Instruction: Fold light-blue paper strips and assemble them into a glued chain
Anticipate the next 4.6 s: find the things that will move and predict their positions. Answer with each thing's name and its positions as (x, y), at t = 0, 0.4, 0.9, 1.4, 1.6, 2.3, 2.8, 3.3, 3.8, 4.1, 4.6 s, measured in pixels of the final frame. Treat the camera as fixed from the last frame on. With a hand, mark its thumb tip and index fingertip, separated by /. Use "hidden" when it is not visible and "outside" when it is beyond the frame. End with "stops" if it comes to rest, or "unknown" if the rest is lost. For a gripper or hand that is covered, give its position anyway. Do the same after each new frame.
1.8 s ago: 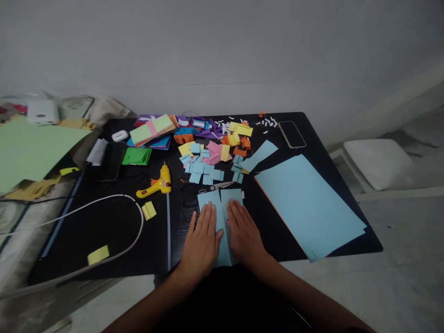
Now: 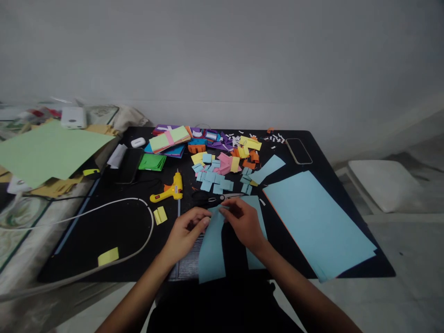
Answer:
light-blue paper strip: (212, 243) (215, 250) (201, 242) (196, 252) (196, 255) (195, 256) (196, 256) stops
left hand: (210, 217)/(213, 217) (223, 219)/(223, 214) (220, 219)/(219, 215) (217, 217)/(213, 225) (216, 217)/(213, 226) (219, 223)/(216, 231) (221, 224)/(217, 234) (222, 226)/(219, 233) (220, 227)/(219, 233) (222, 228)/(219, 235) (224, 225)/(218, 236)
right hand: (220, 208)/(221, 206) (221, 207)/(220, 205) (218, 211)/(221, 208) (218, 225)/(217, 213) (217, 225)/(218, 215) (219, 229)/(219, 222) (219, 230)/(221, 222) (220, 232)/(221, 223) (220, 232)/(220, 223) (220, 233)/(221, 225) (224, 229)/(224, 221)

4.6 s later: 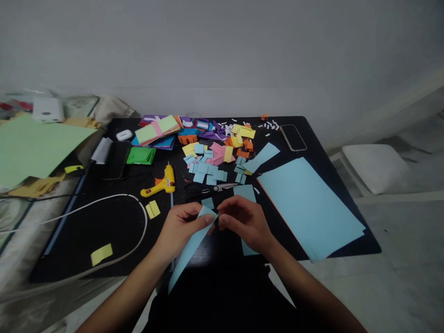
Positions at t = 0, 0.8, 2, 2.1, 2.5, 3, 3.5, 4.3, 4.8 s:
light-blue paper strip: (190, 247) (198, 248) (218, 221) (227, 229) (231, 234) (227, 239) (227, 239) (230, 239) (232, 239)
left hand: (216, 216)/(211, 227) (215, 209)/(212, 221) (201, 210)/(194, 221) (210, 215)/(202, 225) (210, 213)/(208, 220) (211, 214)/(207, 223) (210, 214)/(209, 226) (210, 215)/(210, 229) (211, 216)/(211, 230)
right hand: (215, 219)/(216, 212) (217, 210)/(221, 215) (237, 209)/(236, 211) (225, 214)/(223, 209) (214, 213)/(215, 210) (210, 213)/(211, 207) (210, 210)/(212, 206) stops

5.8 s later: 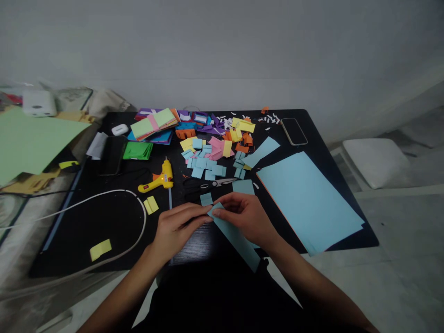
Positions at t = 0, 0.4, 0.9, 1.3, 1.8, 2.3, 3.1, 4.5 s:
light-blue paper strip: (234, 237) (234, 236) (234, 236) (234, 236) (233, 238) (234, 236) (212, 217) (212, 213)
left hand: (210, 219)/(215, 210) (209, 220)/(213, 211) (210, 220)/(215, 211) (209, 216)/(211, 210) (207, 212)/(207, 219) (202, 208)/(201, 217) (188, 211)/(185, 220) (200, 212)/(203, 212)
right hand: (210, 214)/(212, 205) (210, 215)/(213, 205) (210, 217)/(213, 205) (210, 215)/(214, 206) (213, 206)/(213, 209) (212, 210)/(214, 214) (232, 208)/(229, 208) (218, 208)/(215, 209)

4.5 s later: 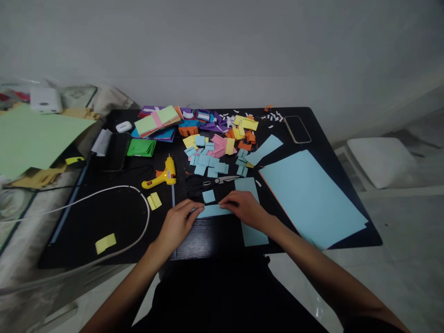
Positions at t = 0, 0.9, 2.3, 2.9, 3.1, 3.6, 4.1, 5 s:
left hand: (202, 208)/(205, 208) (205, 218)/(215, 211) (195, 236)/(196, 219) (189, 237)/(190, 225) (188, 237)/(189, 224) (187, 234)/(189, 223) (212, 211)/(214, 213) (187, 215)/(191, 213)
right hand: (220, 205)/(218, 206) (225, 211)/(216, 211) (224, 218)/(218, 209) (198, 217)/(198, 222) (216, 213)/(216, 218) (246, 203)/(245, 207) (220, 206)/(217, 208) (225, 213)/(222, 211)

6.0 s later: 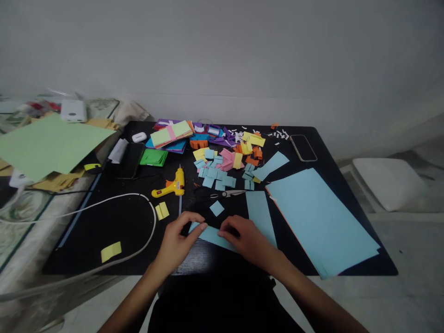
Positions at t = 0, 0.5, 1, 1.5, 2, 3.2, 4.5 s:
light-blue paper strip: (216, 237) (206, 243) (201, 246) (204, 239) (211, 235) (212, 230) (213, 233)
left hand: (203, 222)/(202, 219) (209, 210)/(209, 215) (217, 221)/(215, 219) (224, 238)/(220, 231) (222, 225)/(222, 220) (220, 216)/(226, 212) (219, 219)/(224, 211)
right hand: (219, 232)/(221, 234) (218, 224)/(217, 226) (223, 229)/(221, 223) (226, 231)/(223, 227) (225, 223)/(223, 218) (228, 212)/(227, 206) (228, 212)/(228, 208)

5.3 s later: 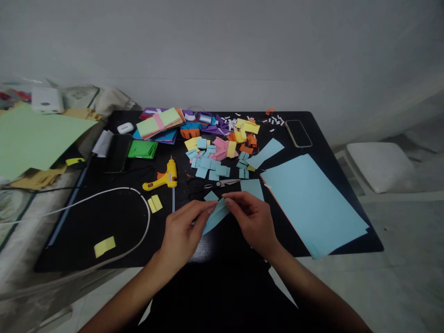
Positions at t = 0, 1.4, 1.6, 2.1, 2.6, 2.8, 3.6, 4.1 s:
light-blue paper strip: (207, 224) (216, 224) (223, 223) (210, 207) (205, 234) (202, 229) (197, 240) (193, 247)
left hand: (211, 210)/(220, 205) (211, 192)/(209, 196) (210, 195)/(205, 201) (191, 194)/(188, 203) (212, 229)/(214, 228) (217, 222)/(216, 231) (219, 217)/(212, 224) (220, 215)/(217, 222)
right hand: (223, 201)/(221, 197) (208, 203)/(208, 204) (207, 204)/(210, 206) (220, 222)/(226, 225) (217, 225)/(225, 221) (215, 212)/(222, 207) (217, 208)/(221, 209) (216, 209)/(220, 210)

